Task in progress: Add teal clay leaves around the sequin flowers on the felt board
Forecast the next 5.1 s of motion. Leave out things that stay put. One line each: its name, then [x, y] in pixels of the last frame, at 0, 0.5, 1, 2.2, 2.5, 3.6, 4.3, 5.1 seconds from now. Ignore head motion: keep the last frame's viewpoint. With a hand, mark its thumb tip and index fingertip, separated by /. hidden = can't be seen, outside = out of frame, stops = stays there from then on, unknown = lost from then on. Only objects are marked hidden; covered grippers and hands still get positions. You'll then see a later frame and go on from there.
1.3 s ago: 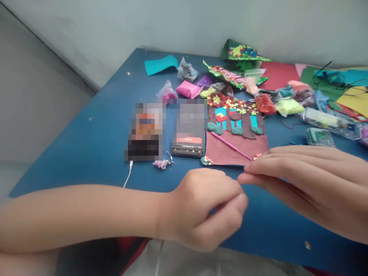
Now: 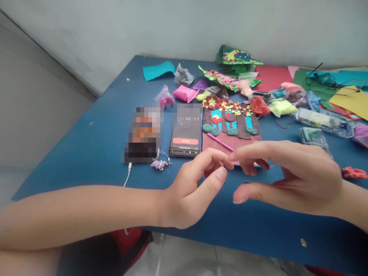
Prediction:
small teal clay leaf: [246, 182] [236, 172] [229, 163] [217, 157] [200, 161] stops
left hand: [226, 171]/[232, 172] [240, 186]/[239, 192] [229, 158]/[228, 166] [236, 228]/[223, 235] [234, 227]/[218, 209] [230, 208]/[211, 194] [226, 256]/[215, 232] outside/[216, 230]
right hand: [233, 189]/[233, 166] [238, 204]/[250, 176] [231, 171]/[228, 172] [218, 155]/[220, 159] [199, 161]/[201, 163] [207, 158]/[198, 162] [211, 184]/[204, 182] [203, 193]/[199, 191]

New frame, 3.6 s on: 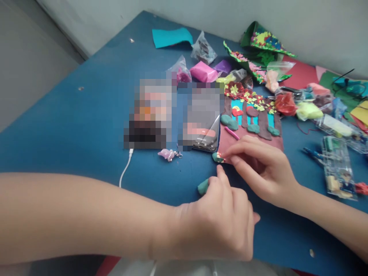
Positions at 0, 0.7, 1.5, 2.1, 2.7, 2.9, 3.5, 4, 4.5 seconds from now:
large teal clay lump: [204, 186] [204, 186] [211, 191] [215, 194] [217, 190] [216, 190] [219, 186] [219, 196] [225, 182]
left hand: [255, 218]/[231, 197] [247, 271]/[231, 240] outside/[232, 239] outside/[229, 242] outside/[233, 247] outside/[233, 246] outside/[233, 244] outside/[234, 247] outside/[235, 246]
right hand: [233, 156]/[223, 159] [241, 189]/[231, 185] [228, 198]/[221, 194] [227, 207]/[230, 215] [237, 204]/[230, 195] [240, 207]/[227, 193] [231, 201]/[238, 206] [249, 200]/[232, 191] [255, 208]/[247, 207]

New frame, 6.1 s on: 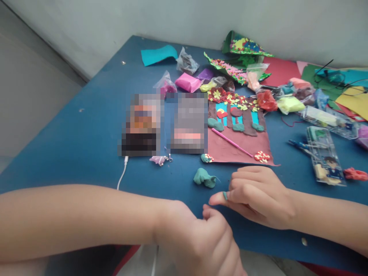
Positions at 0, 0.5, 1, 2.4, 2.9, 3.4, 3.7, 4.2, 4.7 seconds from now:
small teal clay leaf: [225, 196] [226, 191] [228, 186] [231, 188] [233, 187] [236, 184] [237, 181] [221, 178] [219, 169]
left hand: outside/[220, 238] outside/[219, 243] outside/[216, 244] [244, 275]/[214, 245] [245, 275]/[215, 244] [244, 273]/[215, 242] [243, 272]/[215, 241] [244, 275]/[215, 241] [245, 271]/[217, 232]
right hand: [216, 196]/[235, 209] [215, 193]/[217, 193] [210, 195]/[227, 191] [212, 214]/[231, 192] [211, 212]/[231, 190] [210, 208]/[231, 189] [212, 213]/[233, 187] [215, 185]/[220, 185] [216, 172]/[218, 173]

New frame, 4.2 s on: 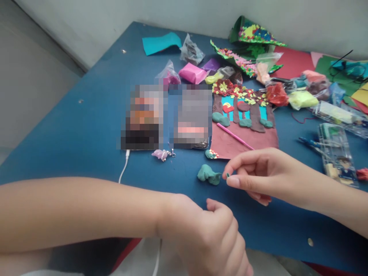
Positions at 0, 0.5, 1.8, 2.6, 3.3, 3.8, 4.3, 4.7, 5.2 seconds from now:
small teal clay leaf: [228, 176] [226, 166] hidden [227, 176] [243, 170] [244, 168] [242, 167] [242, 162] [242, 154]
left hand: outside/[219, 240] [251, 272]/[222, 230] [251, 271]/[218, 236] [250, 273]/[219, 238] [244, 155]/[215, 175] [238, 168]/[241, 178] [241, 169]/[238, 175] [241, 169]/[240, 175] [242, 151]/[227, 178]
right hand: [223, 183]/[226, 183] [223, 169]/[225, 170] [226, 178]/[227, 183] [228, 177]/[231, 186] [244, 176]/[268, 195] [241, 171]/[263, 194] [240, 172]/[260, 192] [239, 188]/[254, 182] [249, 157]/[245, 161]

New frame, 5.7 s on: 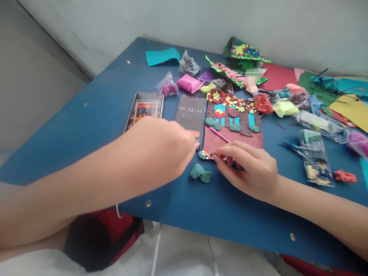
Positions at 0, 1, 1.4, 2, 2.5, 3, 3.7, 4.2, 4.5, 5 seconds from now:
small teal clay leaf: [212, 156] [204, 155] [204, 156] [204, 155] [205, 156] [206, 155] hidden hidden hidden hidden
left hand: [185, 150]/[176, 155] [192, 189]/[201, 161] [190, 188]/[199, 162] [190, 186]/[201, 161] [189, 185]/[198, 162] [195, 186]/[199, 164] [190, 178]/[191, 186] [202, 181]/[194, 190] [197, 180]/[197, 184] [201, 179]/[188, 193]
right hand: [219, 156]/[217, 158] [210, 157]/[208, 158] [212, 158]/[208, 159] [212, 160]/[205, 157] [213, 158]/[207, 156] [213, 159]/[207, 157] [221, 186]/[211, 178] [225, 180]/[209, 174] [224, 185]/[212, 182] [234, 177]/[231, 186]

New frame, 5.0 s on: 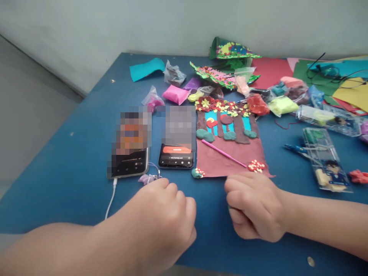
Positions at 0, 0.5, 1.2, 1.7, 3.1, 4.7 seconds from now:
small teal clay leaf: [229, 206] [225, 207] [218, 209] [223, 209] hidden hidden
left hand: [193, 210]/[179, 231] [211, 235]/[184, 224] [223, 235]/[190, 220] [223, 233]/[192, 220] [205, 189]/[203, 193] unknown
right hand: [227, 213]/[228, 216] [222, 213]/[219, 210] [217, 210]/[230, 220] [219, 209]/[231, 218] [224, 188]/[214, 177] [209, 209]/[207, 201]

